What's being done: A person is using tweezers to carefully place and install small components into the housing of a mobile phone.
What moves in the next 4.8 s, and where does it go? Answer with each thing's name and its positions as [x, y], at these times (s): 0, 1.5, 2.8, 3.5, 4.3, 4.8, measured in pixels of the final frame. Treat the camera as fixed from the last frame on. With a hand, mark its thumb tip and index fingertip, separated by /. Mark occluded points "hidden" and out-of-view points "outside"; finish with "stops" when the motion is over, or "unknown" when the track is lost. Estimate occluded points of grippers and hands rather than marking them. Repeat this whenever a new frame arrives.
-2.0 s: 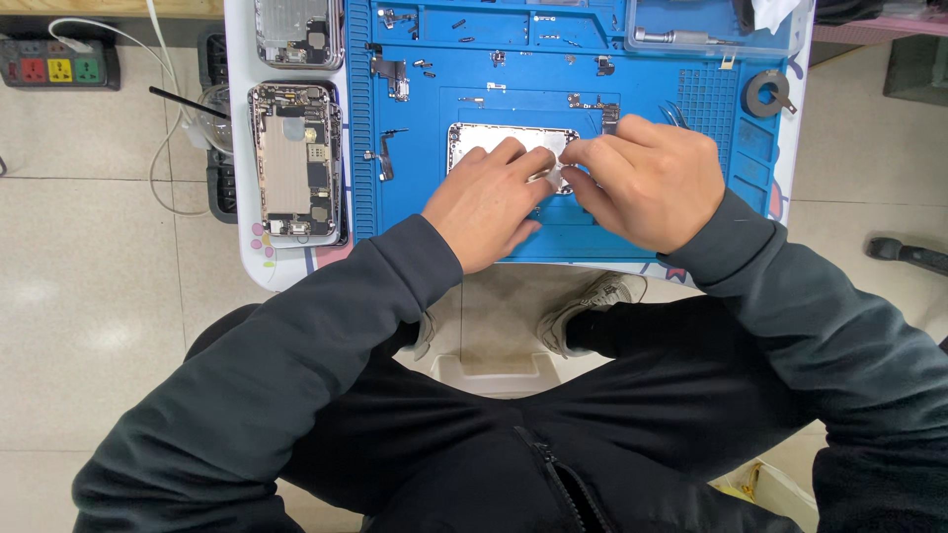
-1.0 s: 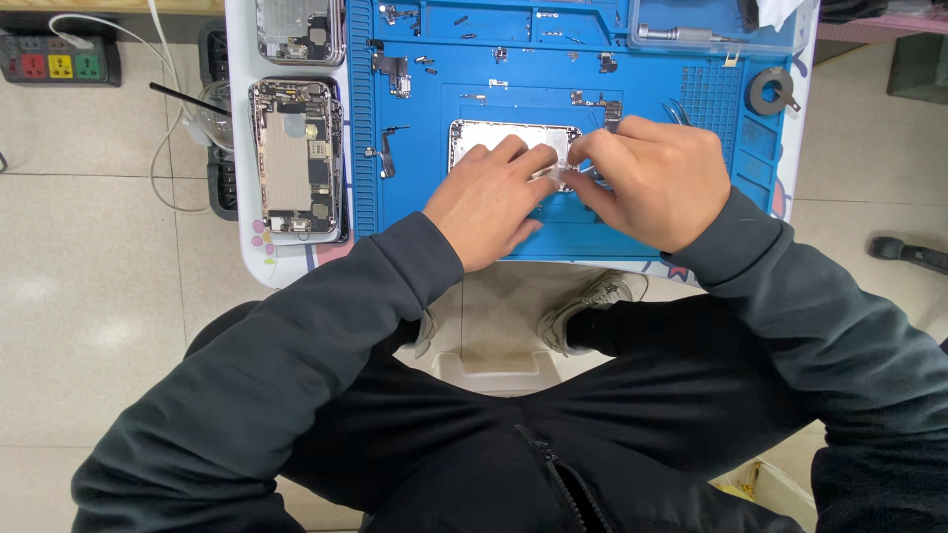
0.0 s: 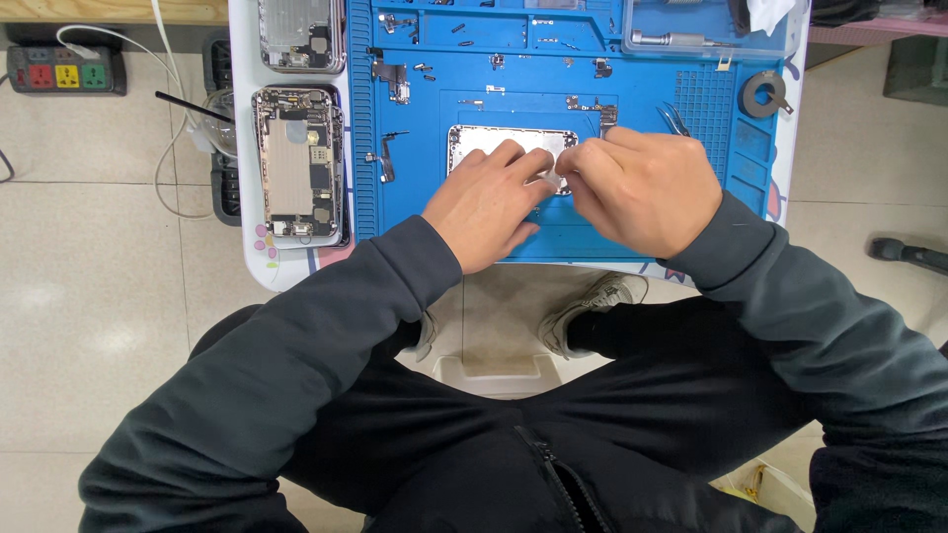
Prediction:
blue precision screwdriver: hidden hidden hidden hidden [673, 152] [794, 86]
right hand: [572, 171]/[577, 167] [578, 177]/[579, 178] [575, 170]/[574, 177] [577, 170]/[579, 179] [666, 149]/[665, 137] [787, 99]/[813, 61]

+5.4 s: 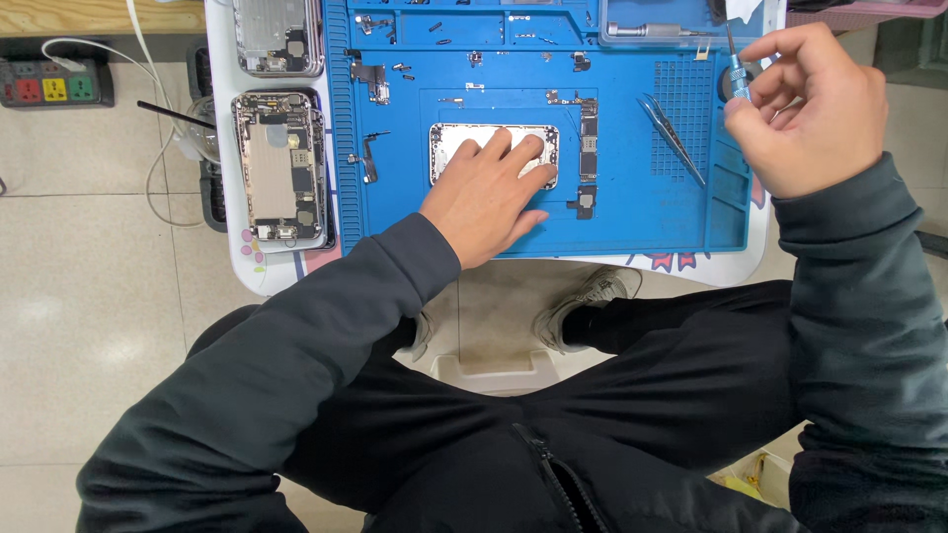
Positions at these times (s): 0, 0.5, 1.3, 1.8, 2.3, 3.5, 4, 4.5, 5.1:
blue precision screwdriver: [738, 83] [769, 115] [744, 131] [731, 129] stops
curved metal tweezers: [675, 142] [675, 142] [675, 142] [675, 142] [667, 131] [665, 136] [663, 138] [664, 138] [658, 114]
left hand: [544, 214]/[544, 170] [556, 219]/[541, 169] [554, 206]/[536, 168] [513, 184]/[510, 173] [449, 191]/[446, 199] [436, 199]/[441, 222] [419, 199]/[436, 228] [427, 206]/[441, 233] [523, 174]/[516, 190]
right hand: [735, 96]/[751, 58] [763, 100]/[775, 59] [738, 134]/[756, 100] [707, 104]/[719, 98] [666, 135]/[683, 128] [663, 139]/[679, 131] [662, 140]/[678, 132] [663, 140]/[679, 131] [670, 125]/[654, 113]

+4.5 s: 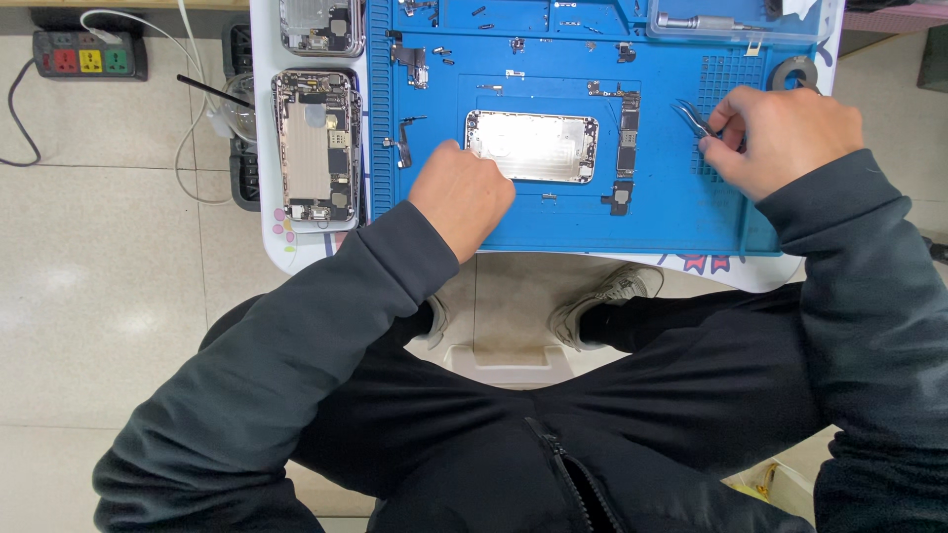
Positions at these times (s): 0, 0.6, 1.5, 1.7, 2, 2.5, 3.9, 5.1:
curved metal tweezers: [708, 136] [711, 111] [655, 150] [655, 151] [656, 150] [642, 167] [667, 149] [662, 146]
left hand: [459, 195]/[473, 223] [572, 167]/[563, 183] [605, 142]/[605, 143] [600, 138]/[603, 140] [602, 138]/[606, 133] [595, 145]/[612, 138] [598, 153]/[602, 142] [559, 178]/[567, 164]
right hand: [707, 139]/[724, 130] [721, 123]/[706, 109] [657, 155]/[641, 147] [653, 154]/[637, 149] [651, 153]/[635, 149] [643, 164]/[627, 166] [652, 155]/[654, 139] [651, 148]/[652, 137]

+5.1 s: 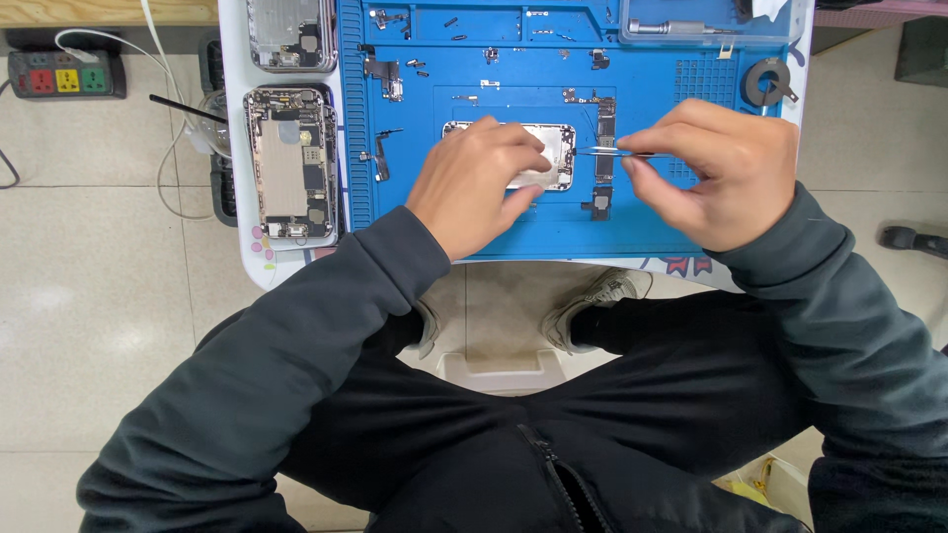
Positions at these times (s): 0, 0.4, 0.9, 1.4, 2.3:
curved metal tweezers: [634, 152] [617, 163] [611, 170] stops
tiny phone component: [576, 152] [570, 163] [563, 172] [563, 175] hidden
left hand: [536, 187]/[543, 171] [533, 213]/[532, 187] [533, 210]/[538, 183] [533, 211]/[540, 181] [543, 214]/[556, 177]
right hand: [623, 154]/[624, 144] [611, 164]/[608, 154] [598, 168]/[603, 164] [598, 169]/[602, 166] [588, 171]/[600, 166]

